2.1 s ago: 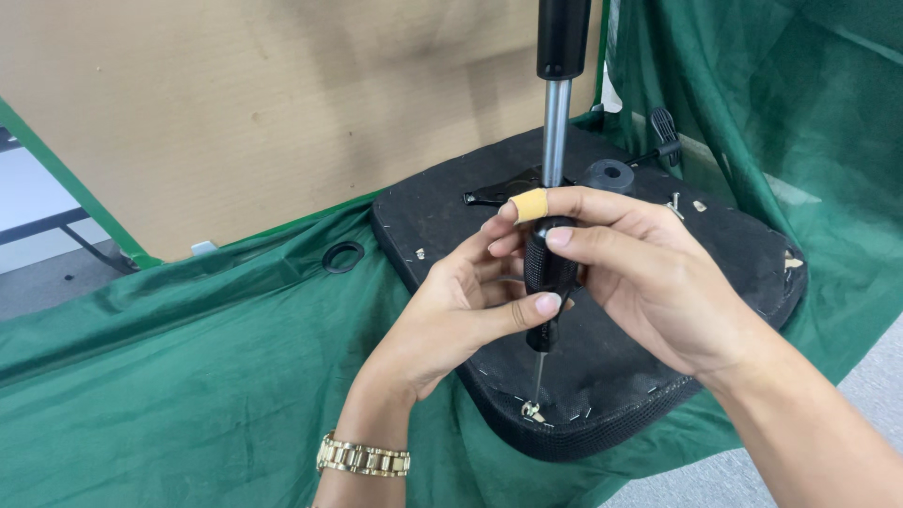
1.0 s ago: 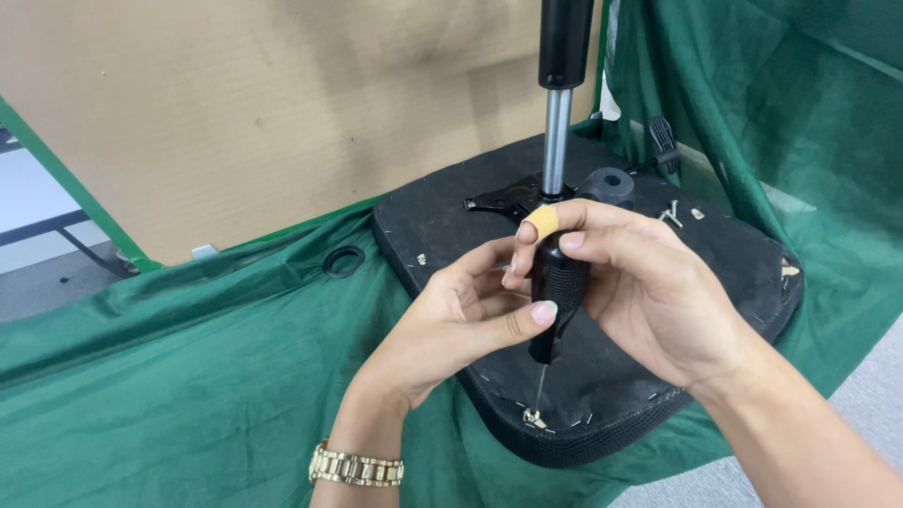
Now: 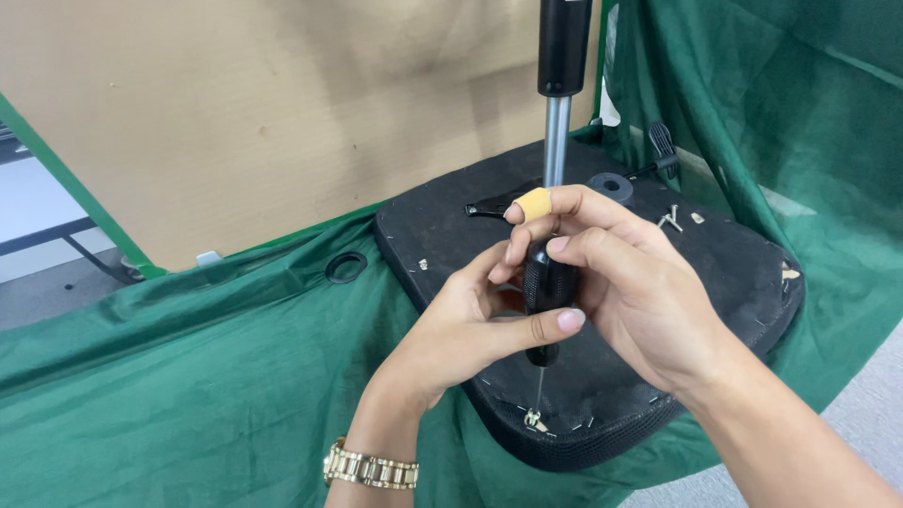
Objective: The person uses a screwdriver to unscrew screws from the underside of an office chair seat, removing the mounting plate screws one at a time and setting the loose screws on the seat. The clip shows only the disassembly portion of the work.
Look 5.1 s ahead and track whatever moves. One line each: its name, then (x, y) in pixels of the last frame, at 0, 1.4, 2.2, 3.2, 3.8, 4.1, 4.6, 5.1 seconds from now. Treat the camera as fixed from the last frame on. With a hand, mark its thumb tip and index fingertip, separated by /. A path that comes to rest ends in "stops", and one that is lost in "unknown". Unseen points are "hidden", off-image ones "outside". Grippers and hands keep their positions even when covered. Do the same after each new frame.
left hand: (568, 321)/(545, 258) (557, 321)/(541, 248) (561, 312)/(542, 244) (557, 319)/(540, 252) (559, 313)/(541, 252) (559, 313)/(545, 263) (560, 309)/(549, 259) (549, 295)/(543, 254)
right hand: (567, 248)/(522, 219) (565, 251)/(543, 227) (539, 257)/(514, 238) (538, 267)/(531, 253) (554, 243)/(527, 227) (550, 247)/(536, 198) (552, 240)/(537, 183) (579, 239)/(556, 161)

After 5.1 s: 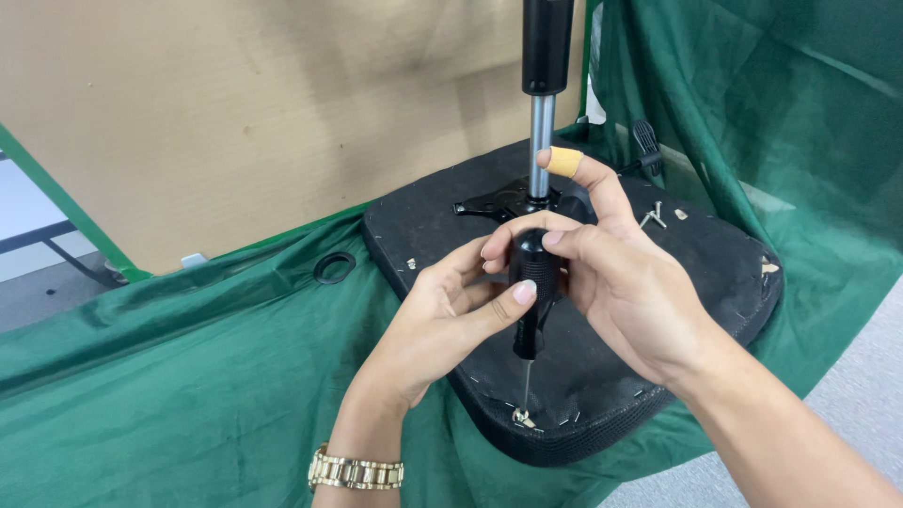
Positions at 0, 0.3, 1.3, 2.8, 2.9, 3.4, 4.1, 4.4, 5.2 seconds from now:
left hand: (531, 291)/(526, 250) (540, 315)/(528, 245) (544, 308)/(536, 250) (538, 306)/(527, 244) (534, 299)/(526, 242) (527, 293)/(513, 231) (543, 314)/(523, 222) (538, 316)/(522, 232) (534, 306)/(518, 230)
right hand: (557, 235)/(534, 157) (528, 252)/(532, 168) (515, 273)/(489, 246) (525, 282)/(489, 250) (538, 274)/(489, 245) (537, 279)/(494, 242) (531, 281)/(513, 243) (530, 277)/(508, 240) (540, 246)/(501, 229)

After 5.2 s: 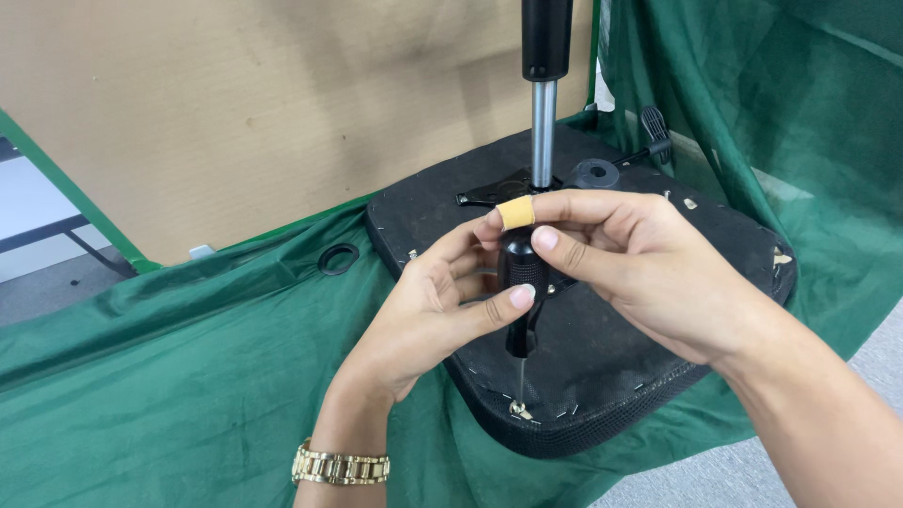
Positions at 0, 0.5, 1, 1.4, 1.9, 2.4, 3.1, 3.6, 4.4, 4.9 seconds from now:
left hand: (532, 300)/(520, 223) (527, 301)/(514, 220) (536, 307)/(518, 228) (532, 305)/(517, 233) (536, 304)/(525, 234) (533, 300)/(530, 242) (530, 302)/(522, 236) (543, 319)/(533, 246) (527, 297)/(524, 244) (536, 301)/(530, 253)
right hand: (540, 239)/(501, 222) (539, 244)/(506, 222) (532, 257)/(505, 229) (532, 257)/(503, 234) (532, 243)/(497, 217) (527, 259)/(491, 213) (527, 267)/(508, 197) (525, 266)/(503, 215) (563, 216)/(504, 202) (534, 248)/(497, 199)

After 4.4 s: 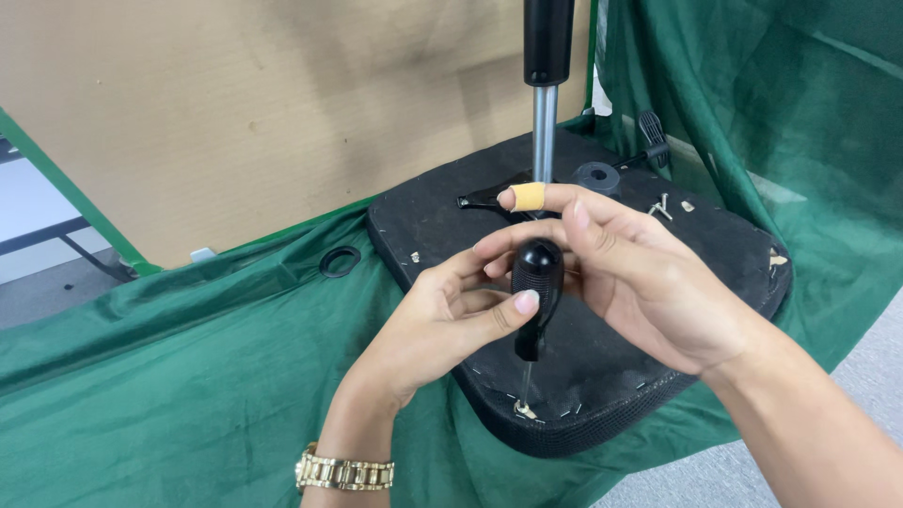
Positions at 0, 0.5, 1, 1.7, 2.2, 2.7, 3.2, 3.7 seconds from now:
left hand: (531, 301)/(526, 247) (540, 305)/(532, 256) (537, 306)/(529, 258) (538, 303)/(531, 259) (533, 302)/(530, 261) (528, 292)/(529, 259) (530, 299)/(530, 268) (518, 280)/(519, 256)
right hand: (569, 220)/(508, 205) (540, 252)/(501, 203) (542, 239)/(502, 210) (538, 242)/(501, 209) (540, 237)/(505, 202) (537, 248)/(502, 205) (533, 247)/(499, 203) (536, 236)/(497, 205)

